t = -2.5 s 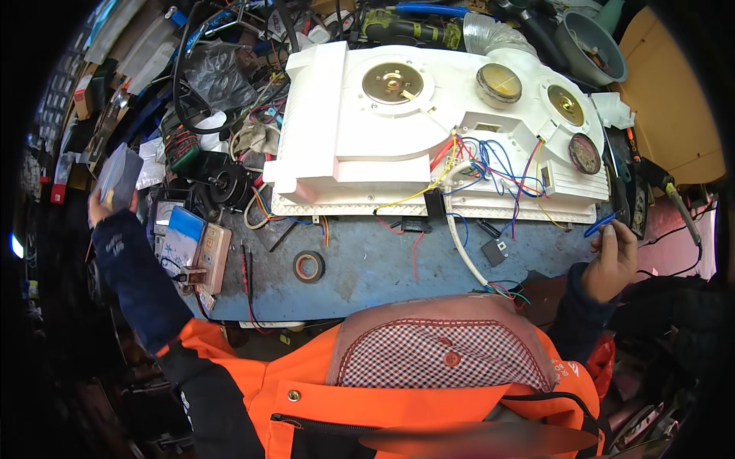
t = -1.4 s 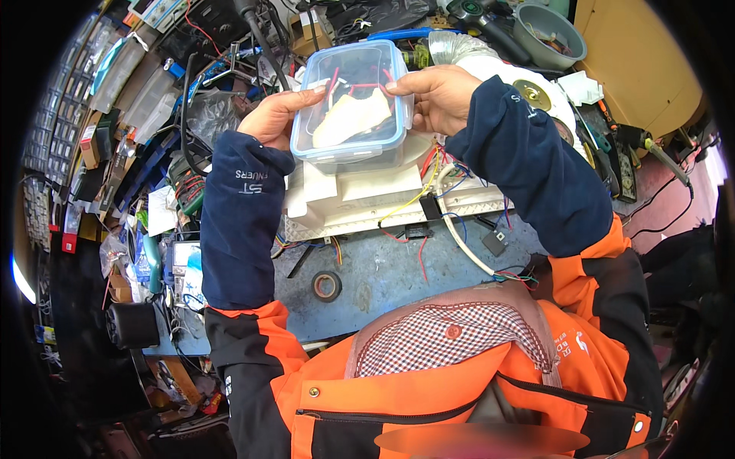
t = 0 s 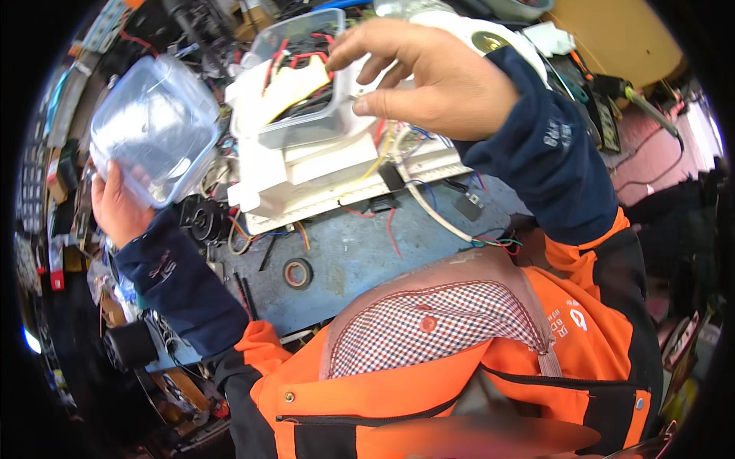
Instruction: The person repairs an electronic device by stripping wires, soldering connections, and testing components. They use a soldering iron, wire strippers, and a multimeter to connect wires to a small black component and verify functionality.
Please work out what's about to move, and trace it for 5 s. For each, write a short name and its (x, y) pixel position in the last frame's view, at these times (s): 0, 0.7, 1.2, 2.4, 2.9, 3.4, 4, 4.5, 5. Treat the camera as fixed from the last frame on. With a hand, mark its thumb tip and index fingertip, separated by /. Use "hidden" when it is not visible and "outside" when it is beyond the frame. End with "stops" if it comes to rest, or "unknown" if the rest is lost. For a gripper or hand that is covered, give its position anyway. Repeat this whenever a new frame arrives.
clear lid with blue rim: (155, 130) (199, 196) stops
soldering iron with clear handle and yellow collar: (645, 107) (645, 107) (645, 107) (646, 179) (653, 181) (574, 163) (568, 162) (568, 162) (596, 170)
left hand: (110, 161)/(114, 156) (210, 193)/(202, 178) (438, 147)/(429, 135) (426, 156)/(428, 143) (458, 155)/(460, 144) stops
right hand: (368, 102)/(340, 66) (512, 186)/(511, 175) (503, 194)/(504, 184) (648, 165)/(647, 167) (655, 172)/(652, 169) (582, 161)/(581, 152) (575, 159)/(574, 149) (575, 159)/(575, 150) (607, 168)/(605, 158)

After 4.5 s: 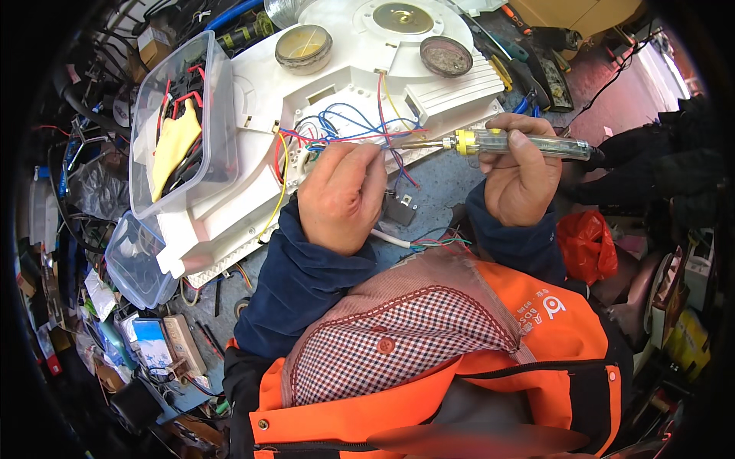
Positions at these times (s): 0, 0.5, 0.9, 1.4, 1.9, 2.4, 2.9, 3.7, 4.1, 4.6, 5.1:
clear plastic box of tubing pieces: (184, 125) (184, 125) (184, 125) (184, 125) (184, 125) (184, 125) (184, 125) (184, 125) (184, 125) (184, 125) (178, 139)
soldering iron with clear handle and yellow collar: (509, 142) (547, 145) (634, 95) (601, 62) (608, 62) stops
thin blue wire: (348, 119) (351, 120) (338, 125) (355, 120) (358, 112) (383, 109) stops
left hand: (378, 160)/(378, 148) (377, 162)/(376, 148) (366, 160)/(367, 146) (388, 163)/(385, 148) (393, 157)/(393, 142) (407, 166)/(406, 151) (405, 170)/(402, 153) (404, 168)/(402, 154) (405, 168)/(401, 153) (403, 168)/(399, 154) (405, 176)/(402, 152)
right hand: (519, 136)/(516, 124) (560, 139)/(557, 126) (631, 78)/(631, 80) (596, 53)/(589, 51) (476, 6)/outside (193, 83)/(184, 86) (183, 77)/(188, 71) (189, 86)/(193, 80) (194, 88)/(194, 80) (180, 80)/(188, 75) (176, 173)/(177, 141)

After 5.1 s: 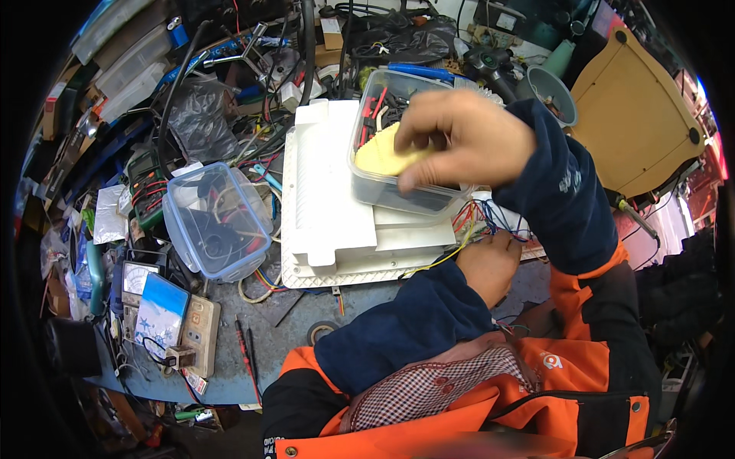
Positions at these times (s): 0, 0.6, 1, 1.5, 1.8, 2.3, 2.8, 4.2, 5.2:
clear plastic box of tubing pieces: (404, 147) (422, 164) stops
short black heat-shrink tube: hidden hidden hidden hidden hidden hidden hidden (417, 122) (597, 193)
left hand: (503, 270)/(509, 252) (502, 269)/(507, 252) (505, 268)/(511, 252) (504, 270)/(510, 252) (504, 270)/(510, 255) (504, 268)/(510, 253) (501, 273)/(509, 252) (419, 139)/(409, 114) (486, 181)/(490, 157)
right hand: (404, 172)/(406, 148) (426, 155)/(420, 140) (394, 127)/(385, 116) (392, 133)/(387, 124) (397, 121)/(384, 115) (391, 124)/(378, 119) (381, 134)/(374, 128) (426, 116)/(411, 115) (608, 201)/(601, 187)

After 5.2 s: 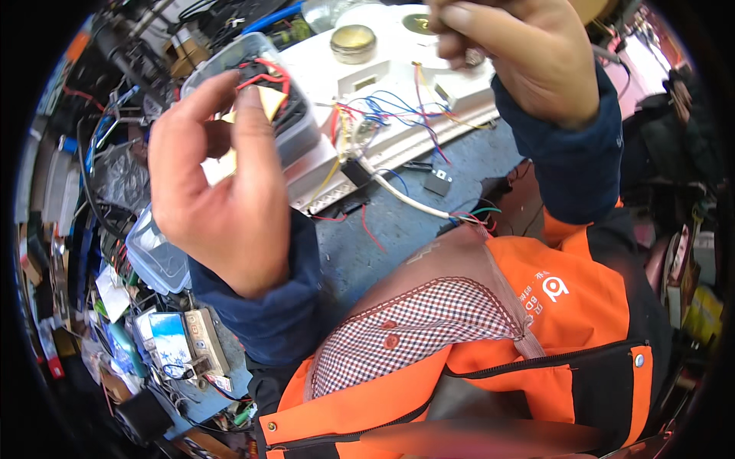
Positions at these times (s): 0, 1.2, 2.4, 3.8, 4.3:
small black box capacitor: (438, 182) (438, 182) (438, 182) (429, 138) (427, 135)
short black heat-shrink tube: (436, 14) (421, 120) (411, 128) hidden hidden
left hand: (255, 99)/(238, 80) (405, 139)/(416, 124) (401, 126)/(411, 132) (404, 136)/(408, 140) (404, 134)/(409, 135)
right hand: (460, 14)/(438, 5) (431, 128)/(425, 110) (419, 130)/(411, 128) (435, 131)/(423, 124) (432, 131)/(421, 121)

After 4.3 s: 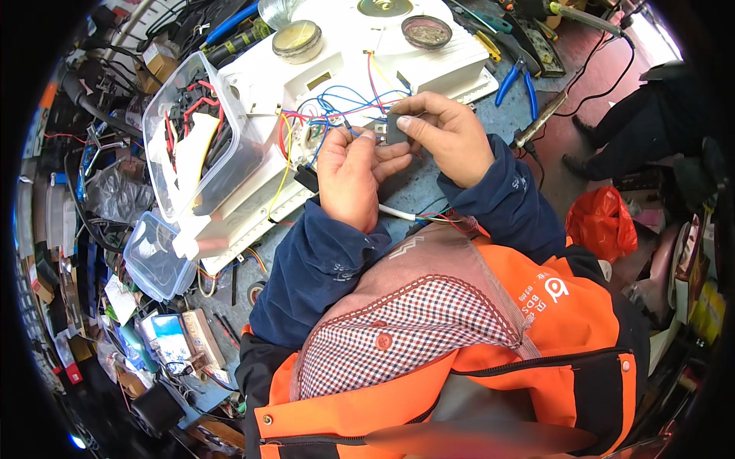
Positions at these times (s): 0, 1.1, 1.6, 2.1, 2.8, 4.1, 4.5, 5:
soldering iron with clear handle and yellow collar: (580, 16) (580, 16) (580, 16) (580, 16) (580, 16) (582, 18) (614, 47) (601, 89)
small black box capacitor: (393, 129) (385, 110) (382, 104) (390, 100) (392, 99) (394, 95) (388, 100) (387, 97)
thin blue wire: (339, 103) (335, 101) (334, 101) (337, 96) (342, 88) hidden (339, 91) (341, 89)
left hand: (368, 130)/(375, 130) (361, 128)/(367, 134) (362, 125)/(369, 132) (362, 135)/(369, 116) (373, 129)/(369, 122) (375, 123)/(373, 120) (368, 127)/(363, 124) (364, 124)/(363, 122)
right hand: (400, 124)/(389, 112) (394, 128)/(380, 99) (389, 127)/(379, 114) (392, 112)/(380, 82) (402, 112)/(384, 76) (579, 23)/(579, 16) (628, 55)/(628, 55) (597, 77)/(605, 87)

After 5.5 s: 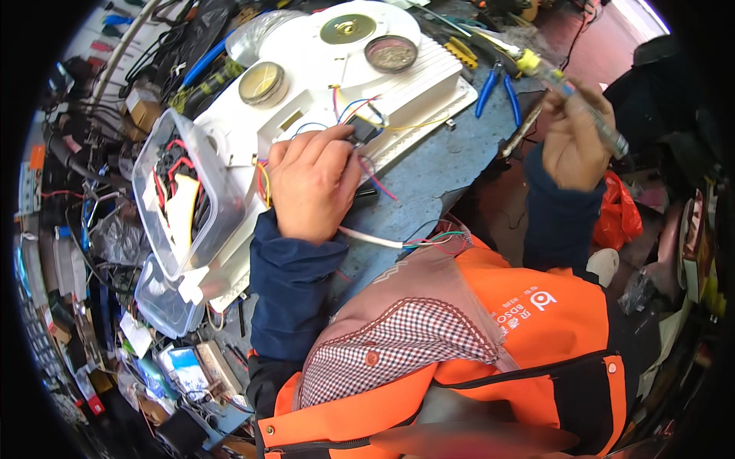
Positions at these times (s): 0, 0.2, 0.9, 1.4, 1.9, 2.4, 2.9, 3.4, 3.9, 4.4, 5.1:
soldering iron with clear handle and yellow collar: (563, 87) (487, 157) (452, 189) (449, 191) (450, 189) (450, 188) (451, 186) (506, 153) (573, 103) (588, 39) (555, 8)
right hand: (572, 101)/(579, 87) (482, 178)/(510, 151) (445, 200)/(473, 178) (450, 201)/(470, 180) (448, 197)/(470, 175) (450, 195)/(470, 173) (450, 193)/(470, 171) (504, 166)/(525, 149) (581, 115)/(591, 103) (577, 24)/(587, 29) outside

